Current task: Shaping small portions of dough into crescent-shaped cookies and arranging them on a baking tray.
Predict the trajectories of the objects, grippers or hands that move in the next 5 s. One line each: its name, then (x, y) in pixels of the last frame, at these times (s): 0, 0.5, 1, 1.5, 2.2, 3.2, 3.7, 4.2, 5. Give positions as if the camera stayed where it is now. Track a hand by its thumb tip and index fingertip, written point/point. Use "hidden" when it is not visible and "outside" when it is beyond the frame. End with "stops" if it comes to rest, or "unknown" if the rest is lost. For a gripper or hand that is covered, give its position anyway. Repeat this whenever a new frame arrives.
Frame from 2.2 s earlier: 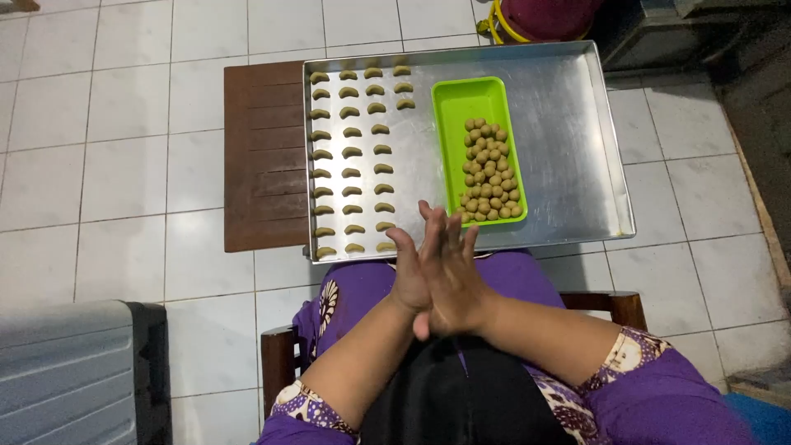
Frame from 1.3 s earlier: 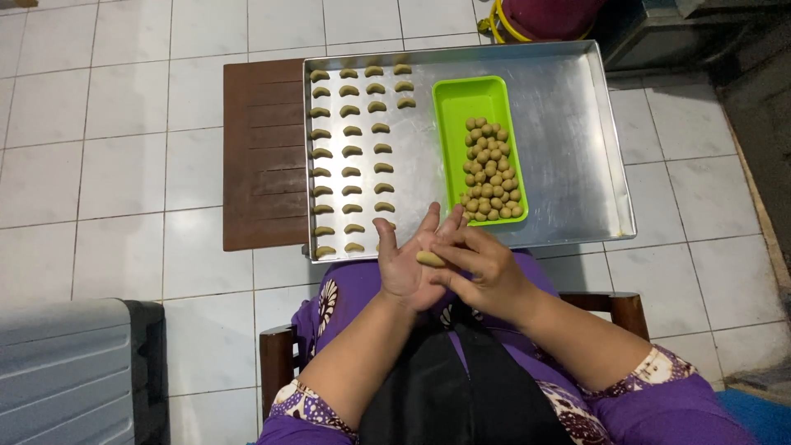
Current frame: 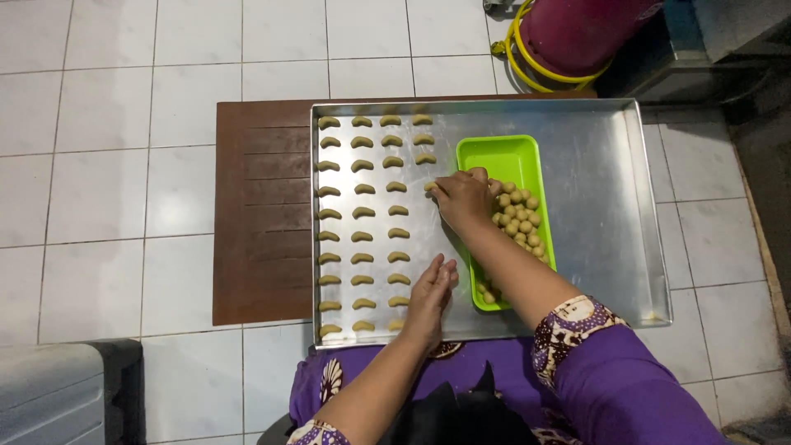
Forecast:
small tan dough piece: hidden hidden hidden (448, 305) hidden (472, 404) hidden hidden (448, 361)
left hand: (446, 270)/(439, 256) (446, 269)/(439, 256) (455, 271)/(442, 256) (414, 252)/(459, 243) (406, 328)/(494, 288) (411, 360)/(494, 304) outside/(444, 353) (407, 316)/(497, 317) (399, 318)/(466, 305)
right hand: (432, 189)/(435, 183) (433, 190)/(432, 185) (489, 194)/(491, 191) (439, 318)/(440, 299) (436, 346)/(457, 287) (438, 415)/(481, 309) (436, 439)/(473, 325) (446, 375)/(452, 307) (458, 418)/(454, 381)

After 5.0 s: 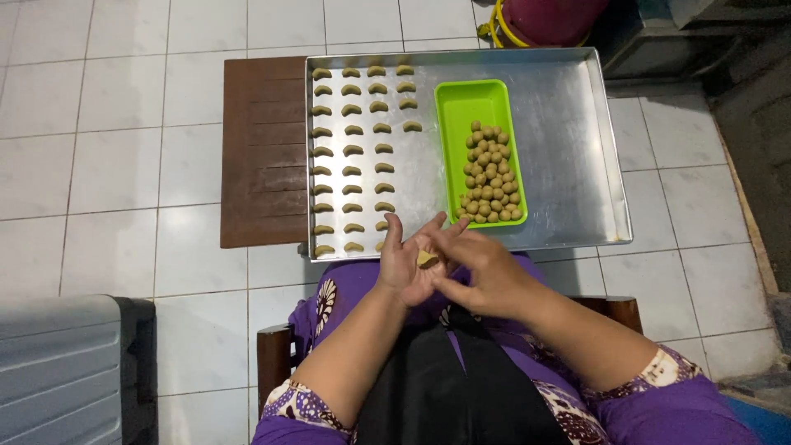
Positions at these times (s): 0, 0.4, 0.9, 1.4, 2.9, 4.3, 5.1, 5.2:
left hand: (382, 217)/(443, 214) (381, 220)/(437, 206) (408, 215)/(449, 175) (379, 212)/(442, 197) (389, 225)/(459, 192) (396, 235)/(456, 203) (420, 275)/(464, 184) (426, 302)/(454, 196)
right hand: (429, 281)/(425, 249) (421, 293)/(416, 225) (415, 286)/(438, 206) (412, 337)/(413, 235) (402, 341)/(425, 223) (443, 236)/(486, 163) (450, 244)/(472, 163) (454, 245)/(465, 164)

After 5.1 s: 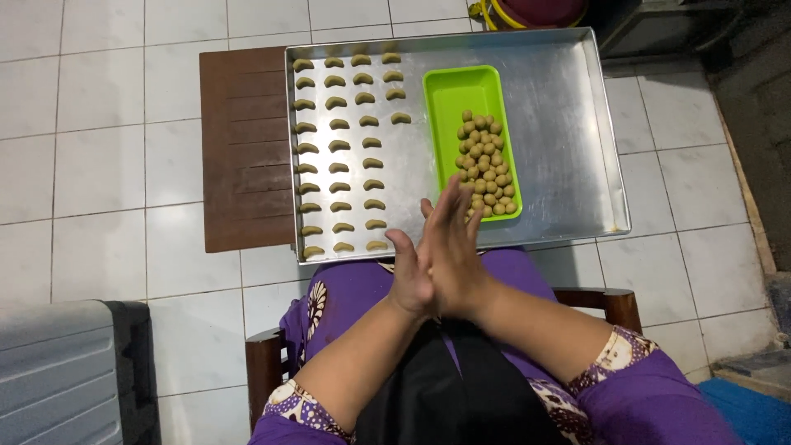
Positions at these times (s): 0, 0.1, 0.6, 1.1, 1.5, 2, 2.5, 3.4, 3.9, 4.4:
green plastic tray of dough balls: (472, 143) (472, 143) (472, 143) (472, 143) (472, 143) (472, 143) (472, 143) (472, 143) (471, 139) (511, 137)
small tan dough piece: hidden hidden (424, 250) (416, 197) (411, 165) (406, 135) stops
left hand: (405, 287)/(452, 183) (414, 313)/(441, 197) (362, 220)/(421, 199) (418, 204)/(427, 188) (405, 188)/(406, 177) (412, 190)/(410, 185) (413, 194)/(413, 188) (422, 196)/(420, 191) (449, 204)/(439, 187) (484, 204)/(474, 186)
right hand: (437, 249)/(461, 159) (442, 250)/(453, 160) (419, 270)/(423, 241) (428, 236)/(421, 226) (418, 214)/(414, 208) (413, 137)/(413, 129) (405, 144)/(403, 133) (421, 135)/(421, 133) (509, 151)/(509, 138) (499, 160)/(528, 127)

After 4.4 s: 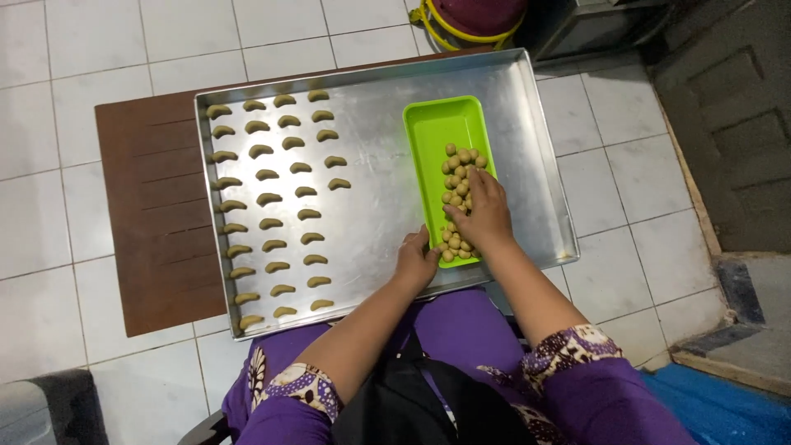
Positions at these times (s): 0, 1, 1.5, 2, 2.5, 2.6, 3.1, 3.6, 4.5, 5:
small tan dough piece: hidden (384, 279) hidden hidden hidden hidden (379, 354) hidden hidden (380, 341)
left hand: (437, 249)/(425, 228) (353, 227)/(397, 222) (299, 294)/(381, 254) (312, 323)/(369, 285) (318, 306)/(409, 277) (310, 304)/(399, 270) (290, 330)/(389, 261) (320, 326)/(394, 282) (302, 320)/(384, 284) (303, 317)/(398, 277)
right hand: (446, 206)/(472, 169) (377, 282)/(376, 271) (339, 310)/(355, 235) (335, 444)/(328, 326) (346, 351)/(384, 243) (333, 430)/(349, 302) (363, 330)/(382, 265) (353, 322)/(387, 269) (340, 424)/(359, 297) (356, 338)/(379, 252)

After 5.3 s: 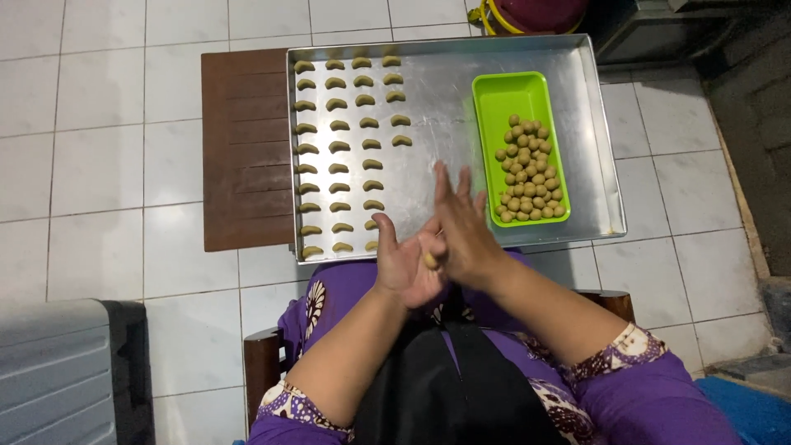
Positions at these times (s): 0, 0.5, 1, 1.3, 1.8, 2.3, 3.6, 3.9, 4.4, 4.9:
small tan dough piece: (430, 260) hidden hidden hidden hidden hidden (420, 227) (410, 165) (400, 154) (403, 158)
left hand: (367, 208)/(463, 196) (385, 231)/(439, 199) (375, 228)/(440, 196) (389, 325)/(417, 205) (419, 285)/(444, 181) (407, 283)/(449, 183) (406, 202)/(404, 192) (394, 199)/(391, 189) (402, 200)/(401, 191) (407, 205)/(405, 195)
right hand: (418, 243)/(443, 169) (405, 243)/(445, 181) (398, 332)/(417, 224) (408, 282)/(439, 195) (406, 289)/(435, 198) (416, 274)/(445, 182) (418, 232)/(417, 228) (412, 170)/(414, 164) (403, 163)/(405, 154) (412, 166)/(413, 159)

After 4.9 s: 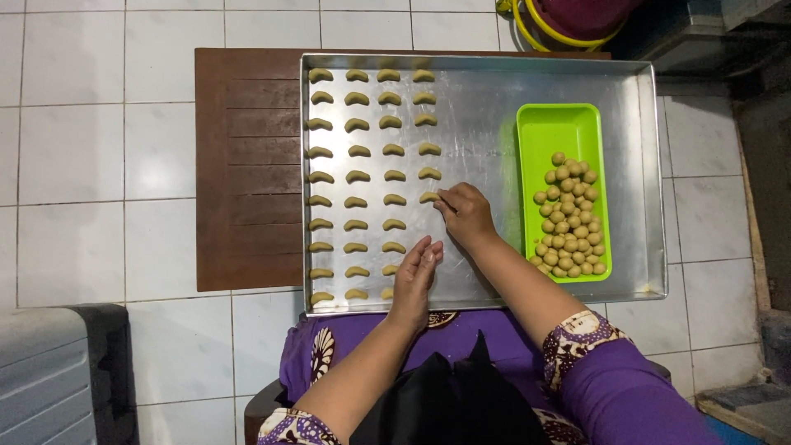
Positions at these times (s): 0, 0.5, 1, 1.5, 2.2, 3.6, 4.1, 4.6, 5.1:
left hand: (432, 255)/(428, 238) (432, 254)/(428, 239) (422, 225)/(457, 216) (409, 273)/(481, 251) (423, 286)/(509, 268) (424, 311)/(492, 279) (408, 291)/(488, 269) (424, 310)/(486, 273) (418, 322)/(479, 265)
right hand: (436, 202)/(438, 194) (545, 158)/(562, 142) (445, 282)/(452, 266) (439, 324)/(459, 259) (456, 351)/(499, 239) (430, 315)/(479, 267) (428, 402)/(459, 302) (457, 326)/(506, 236) (436, 404)/(474, 294)

